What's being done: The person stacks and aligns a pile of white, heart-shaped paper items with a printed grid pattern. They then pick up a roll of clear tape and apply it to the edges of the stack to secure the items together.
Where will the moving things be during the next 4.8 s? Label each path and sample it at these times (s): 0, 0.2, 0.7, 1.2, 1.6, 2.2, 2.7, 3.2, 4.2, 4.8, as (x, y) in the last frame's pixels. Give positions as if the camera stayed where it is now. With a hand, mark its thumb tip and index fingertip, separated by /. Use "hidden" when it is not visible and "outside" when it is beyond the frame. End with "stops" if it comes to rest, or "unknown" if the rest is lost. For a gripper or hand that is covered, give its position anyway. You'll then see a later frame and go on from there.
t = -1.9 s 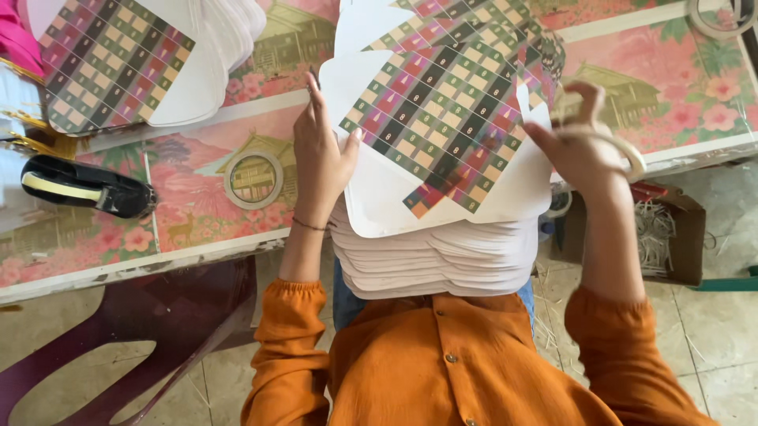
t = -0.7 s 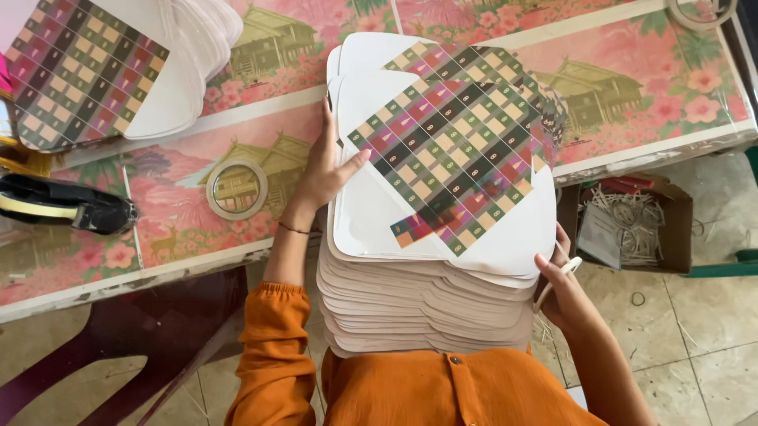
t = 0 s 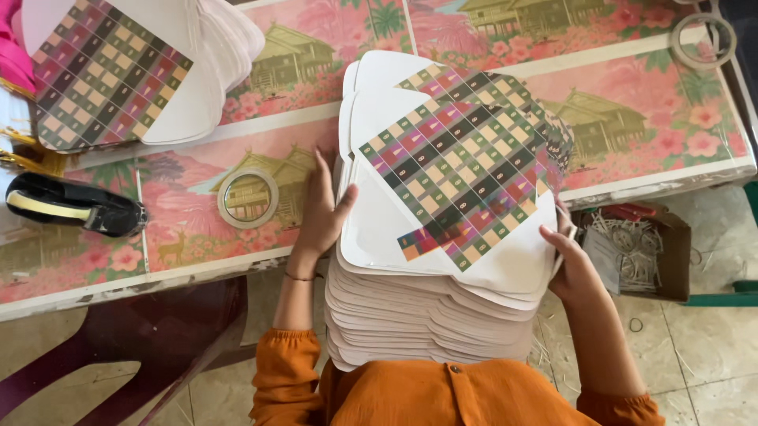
stack of white paper cutouts with grid pattern: (448, 189) (451, 193) (446, 194) (455, 188) (434, 175) (459, 84) (436, 57) (453, 50) (451, 55) (493, 34)
thin white tape roll: (564, 251) (559, 248) (572, 247) (581, 248) (580, 263) (622, 191) (649, 107) (619, 88) (659, 102) outside
left hand: (363, 189)/(315, 150) (370, 188)/(326, 150) (334, 189)/(312, 161) (351, 208)/(303, 175) (344, 217)/(300, 182) (363, 152)/(274, 81) (351, 99)/(322, 64) (359, 101)/(284, 20) (353, 83)/(257, 12) (378, 141)/(353, 96)
right hand: (549, 230)/(551, 205) (525, 231)/(526, 214) (512, 241)/(572, 188) (509, 237)/(591, 185) (510, 262)/(585, 199) (540, 185)/(673, 111) (561, 96)/(665, 25) (572, 79)/(616, 34) (553, 35)/outside (355, 60)/outside

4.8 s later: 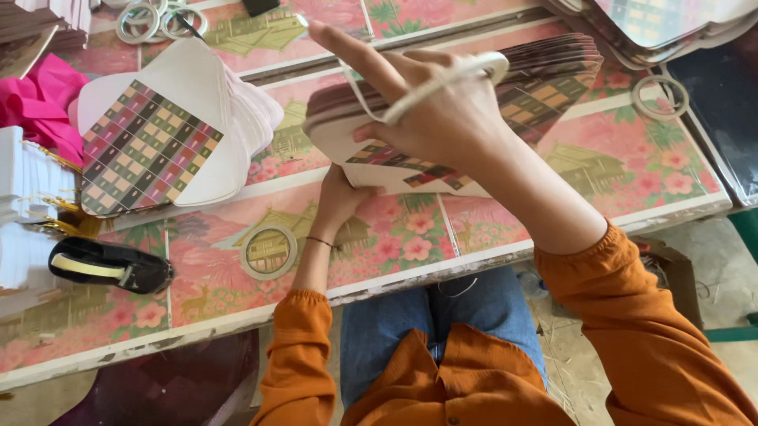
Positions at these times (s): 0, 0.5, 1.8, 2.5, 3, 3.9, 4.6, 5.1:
stack of white paper cutouts with grid pattern: (480, 106) (525, 132) (530, 119) (532, 134) (515, 143) (522, 130) (499, 139) (498, 130)
thin white tape roll: (448, 86) (677, 164) (619, 199) (693, 211) (720, 223) (626, 193) (619, 212) (615, 199)
left hand: (387, 194)/(363, 157) (380, 164)/(253, 83) (416, 203)/(337, 119) (381, 168)/(328, 97) (387, 152)/(325, 78) (407, 186)/(304, 86) (359, 123)/(316, 57) (398, 182)/(319, 87)
right hand: (370, 133)/(330, 30) (659, 138)/(753, 119) (630, 202)/(681, 119) (546, 213)/(615, 100) (597, 220)/(739, 97) (595, 190)/(664, 102) (581, 197)/(675, 140) (580, 182)/(670, 121)

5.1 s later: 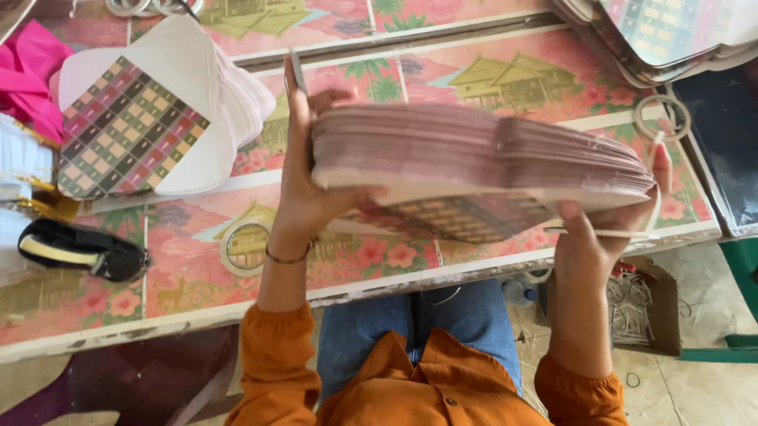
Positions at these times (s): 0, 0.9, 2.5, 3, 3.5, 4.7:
stack of white paper cutouts with grid pattern: (476, 168) (478, 181) outside (706, 21) stops
stack of white paper cutouts with grid pattern: (154, 116) (154, 116) (154, 116) (154, 116) (166, 99) (152, 109)
thin white tape roll: (602, 233) hidden (694, 78) hidden hidden (507, 251)
left hand: (379, 198)/(296, 96) (389, 220)/(294, 123) (377, 57)/outside (263, 122)/(194, 60) (224, 107)/(215, 61) (265, 110)/(302, 63)
right hand: (568, 211)/(667, 159) (493, 246)/(499, 228) (697, 15)/(721, 36) unknown

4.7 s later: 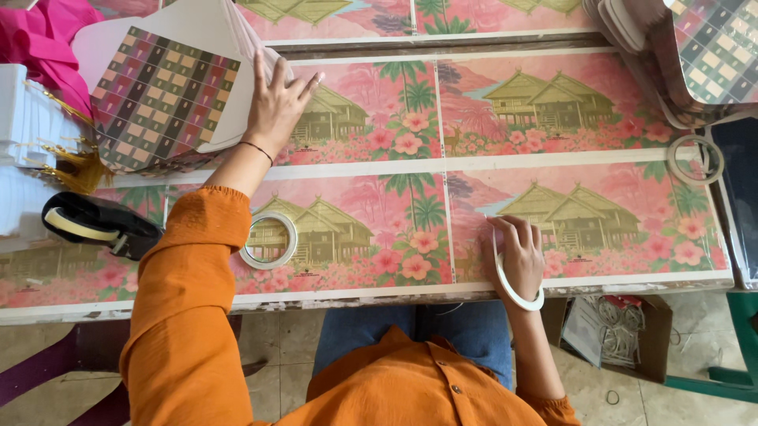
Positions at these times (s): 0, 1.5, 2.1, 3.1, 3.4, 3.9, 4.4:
stack of white paper cutouts with grid pattern: (180, 90) (459, 201) (449, 188) (477, 216) (493, 220) (500, 211) (508, 195)
thin white tape roll: (519, 279) (533, 330) (538, 330) (527, 329) (528, 325) (537, 315) (634, 267)
left hand: (295, 107)/(339, 64) (453, 305)/(418, 236) (432, 104)/(403, 38) (394, 252)/(350, 225) (436, 222)/(422, 182) (520, 161)/(501, 78) (446, 144)/(409, 71)
right hand: (488, 241)/(491, 226) (554, 305)/(584, 283) (549, 301)/(578, 279) (536, 310)/(579, 291) (531, 289)/(583, 282) (527, 272)/(590, 274) (607, 228)/(664, 226)

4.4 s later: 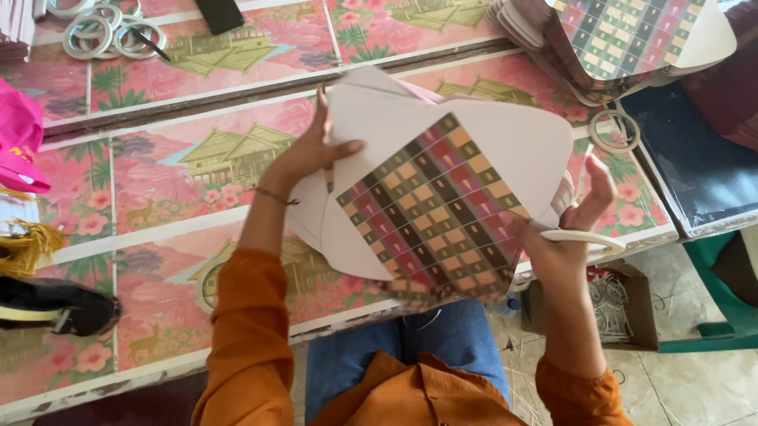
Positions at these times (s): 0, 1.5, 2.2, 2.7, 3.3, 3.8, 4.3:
stack of white paper cutouts with grid pattern: (436, 192) (384, 164) (392, 168) (405, 200) (396, 263) (406, 238) (393, 258)
thin white tape roll: (578, 239) (512, 229) (512, 195) (518, 234) (450, 307) (545, 253) (497, 275)
left hand: (375, 157)/(330, 98) (319, 239)/(193, 143) (321, 219)/(211, 143) (310, 262)/(178, 215) (340, 315)/(274, 266) (362, 303)/(337, 271) (347, 301)/(279, 230)
right hand: (543, 207)/(595, 195) (515, 201)/(536, 136) (487, 168)/(495, 145) (492, 219)/(512, 215) (362, 267)/(314, 260) (475, 236)/(541, 190) (458, 250)/(509, 188)

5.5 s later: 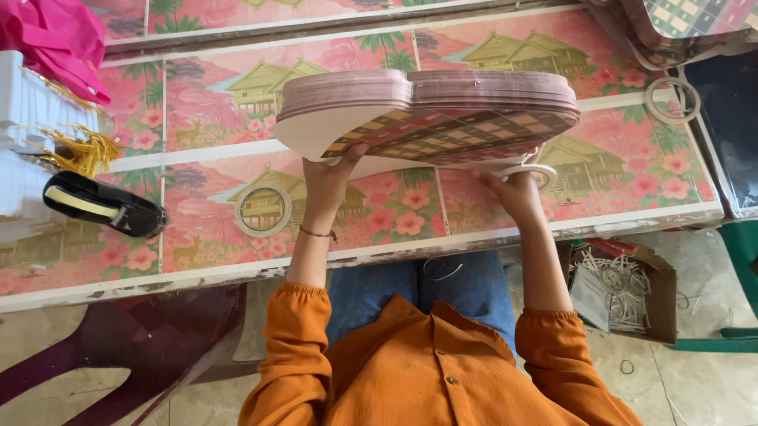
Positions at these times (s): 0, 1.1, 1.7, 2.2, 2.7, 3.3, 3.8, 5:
stack of white paper cutouts with grid pattern: (426, 116) (436, 188) (439, 210) stops
thin white tape roll: (523, 176) hidden (497, 317) (489, 304) (471, 282) (500, 282) (518, 274) (504, 277)
left hand: (371, 152)/(336, 114) (355, 170)/(299, 143) (435, 302)/(407, 251) (422, 299)/(389, 244) (398, 270)/(363, 222) (404, 277)/(367, 217) (403, 277)/(368, 218) (457, 251)/(460, 243)

